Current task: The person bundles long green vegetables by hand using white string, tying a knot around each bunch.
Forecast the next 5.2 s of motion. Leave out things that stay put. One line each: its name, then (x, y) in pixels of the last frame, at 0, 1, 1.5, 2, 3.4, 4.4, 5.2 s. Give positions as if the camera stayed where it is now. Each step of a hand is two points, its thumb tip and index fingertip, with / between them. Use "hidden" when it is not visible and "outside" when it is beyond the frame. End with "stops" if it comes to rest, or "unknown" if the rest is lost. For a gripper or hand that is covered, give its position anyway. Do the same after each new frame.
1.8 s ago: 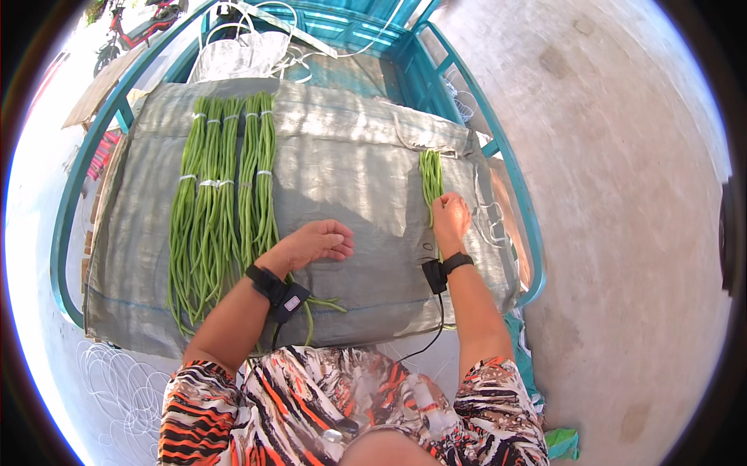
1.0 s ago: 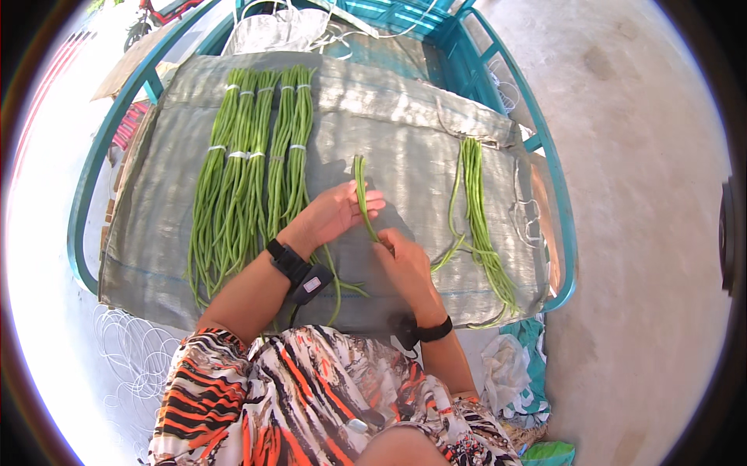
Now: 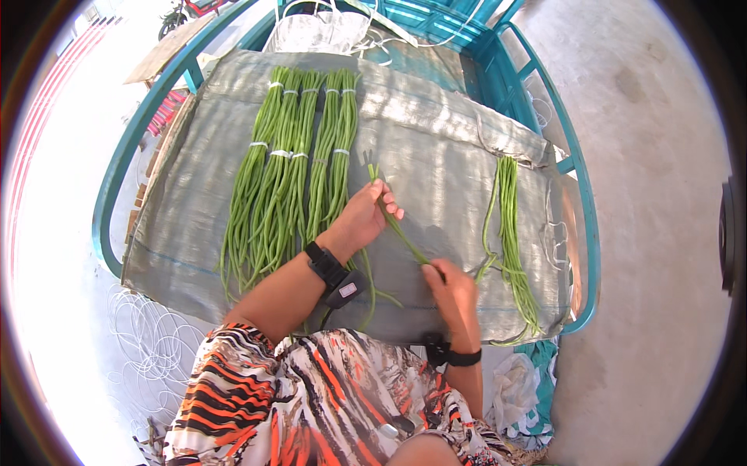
untied bunch of long green beans: (414, 250) (416, 266) (408, 259) (415, 264) (416, 264) (420, 265) (414, 252)
right hand: (430, 269)/(433, 264) (482, 232)/(490, 228) (420, 266)/(419, 258) (434, 277)/(432, 270) (502, 220)/(507, 212) (446, 230)/(446, 226) (419, 256)/(420, 254)

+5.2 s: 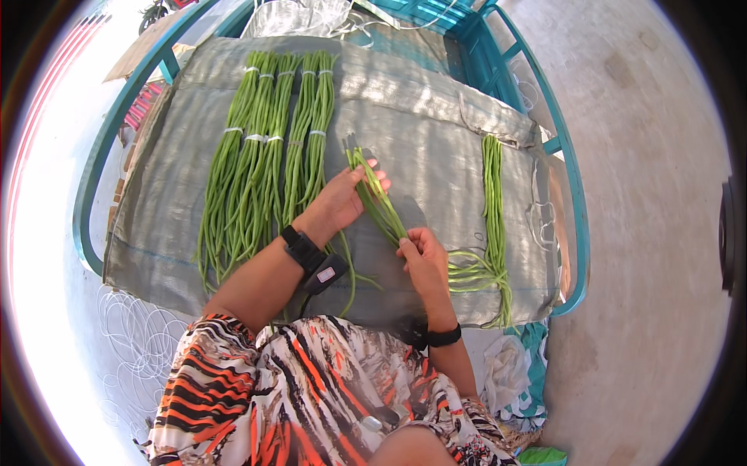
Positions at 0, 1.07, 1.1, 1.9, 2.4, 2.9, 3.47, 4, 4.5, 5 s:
untied bunch of long green beans: (398, 235) (401, 232) (402, 233) (390, 230) (405, 244) (410, 244) (407, 247) (403, 243) (396, 237) (387, 228)
left hand: (363, 164)/(375, 164) (363, 162)/(380, 164) (363, 162)/(380, 164) (365, 161)/(369, 168) (355, 165)/(359, 172) (349, 161)/(351, 169) (353, 165)/(356, 173) (353, 164)/(359, 172) (358, 164)/(368, 169) (356, 164)/(367, 166)
right hand: (403, 240)/(404, 238) (410, 226)/(413, 227) (411, 226)/(414, 226) (395, 236)/(400, 236) (475, 274)/(476, 279) (532, 282)/(534, 285) (483, 179)/(491, 176) (493, 165)/(496, 169) (394, 211)/(399, 209) (387, 214)/(393, 209)

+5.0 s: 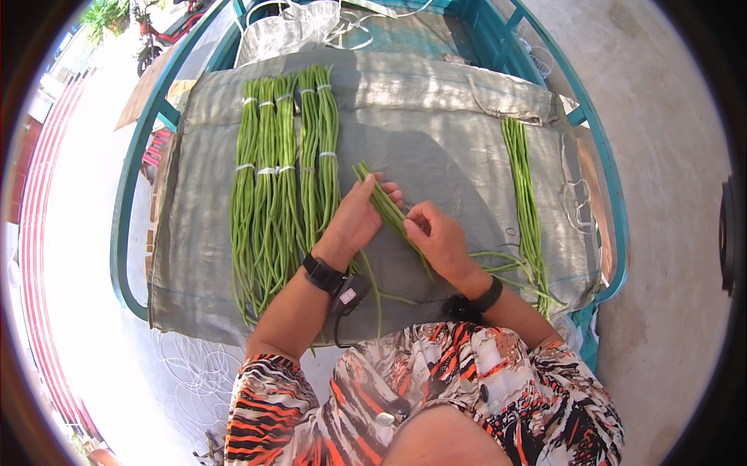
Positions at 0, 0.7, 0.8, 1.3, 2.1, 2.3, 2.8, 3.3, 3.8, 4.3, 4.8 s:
untied bunch of long green beans: (411, 238) (415, 245) (416, 247) (427, 250) (420, 247) (426, 248) (428, 248) (430, 250) (413, 238) (413, 236) (413, 232)
right hand: (409, 224)/(414, 218) (410, 228)/(413, 223) (413, 231)/(415, 224) (522, 199)/(528, 194) (431, 255)/(430, 246) (445, 258)/(446, 248) (455, 252)/(458, 245) (475, 233)/(480, 221) (377, 178)/(381, 168) (377, 165)/(380, 167) (372, 158)/(373, 161)

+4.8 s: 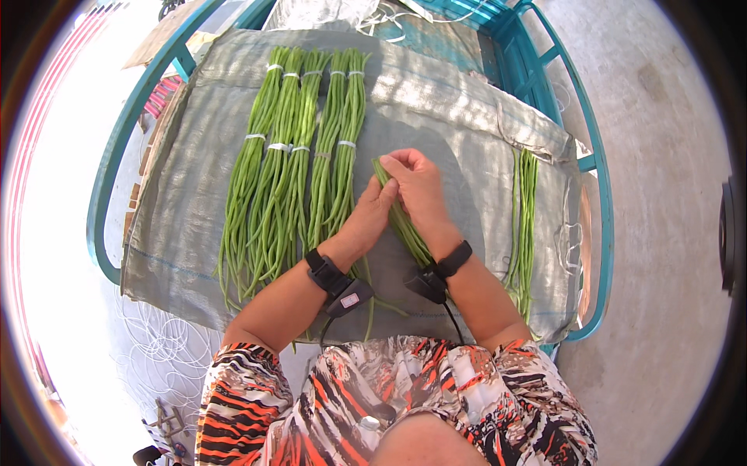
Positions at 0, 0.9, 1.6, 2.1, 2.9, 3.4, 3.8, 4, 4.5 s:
untied bunch of long green beans: (413, 241) (424, 259) (413, 242) (410, 243) (431, 260) (426, 259) (429, 264) (428, 265) (420, 255)
left hand: (394, 180)/(400, 169) (390, 179)/(394, 184) (363, 163)/(399, 178) (392, 174)/(398, 183) (374, 166)/(383, 178) (370, 169)/(379, 181) (380, 172)/(386, 184) (388, 178)/(392, 186) (388, 177)/(395, 184)
right hand: (389, 159)/(388, 162) (497, 208)/(502, 208) (417, 252)/(423, 244) (410, 263)/(414, 256) (426, 319)/(435, 314) (500, 312)/(504, 303) (516, 220)/(523, 219) (524, 217)/(532, 217) (445, 238)/(442, 233)

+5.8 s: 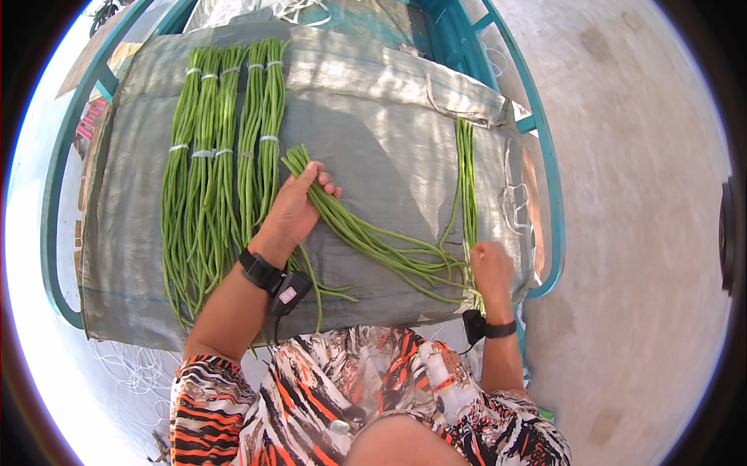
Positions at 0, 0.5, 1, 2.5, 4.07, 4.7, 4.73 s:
left hand: (313, 162)/(322, 169) (317, 162)/(323, 169) (293, 151)/(320, 165) (319, 162)/(322, 170) (312, 160)/(316, 172) (278, 154)/(321, 165) (277, 155)/(321, 165)
right hand: (475, 247)/(480, 247) (460, 182)/(452, 186) (389, 209)/(370, 203) (375, 239)/(364, 228) (469, 184)/(474, 182) (377, 197)/(359, 188) (372, 203)/(356, 194)

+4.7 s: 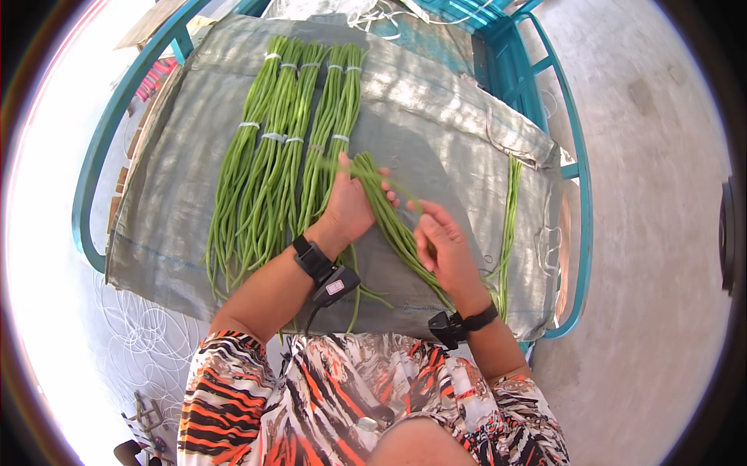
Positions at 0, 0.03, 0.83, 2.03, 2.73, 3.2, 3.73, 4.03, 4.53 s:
left hand: (346, 154)/(384, 174) (345, 155)/(385, 173) (364, 157)/(385, 174) (369, 162)/(375, 178) (371, 164)/(377, 179) stops
right hand: (436, 213)/(421, 202) (431, 218)/(416, 207) (411, 249)/(400, 240) (496, 290)/(498, 293) (508, 209)/(511, 211) (483, 200)/(471, 197) (421, 223)/(413, 221) (428, 218)/(415, 219) (413, 222)/(405, 222)

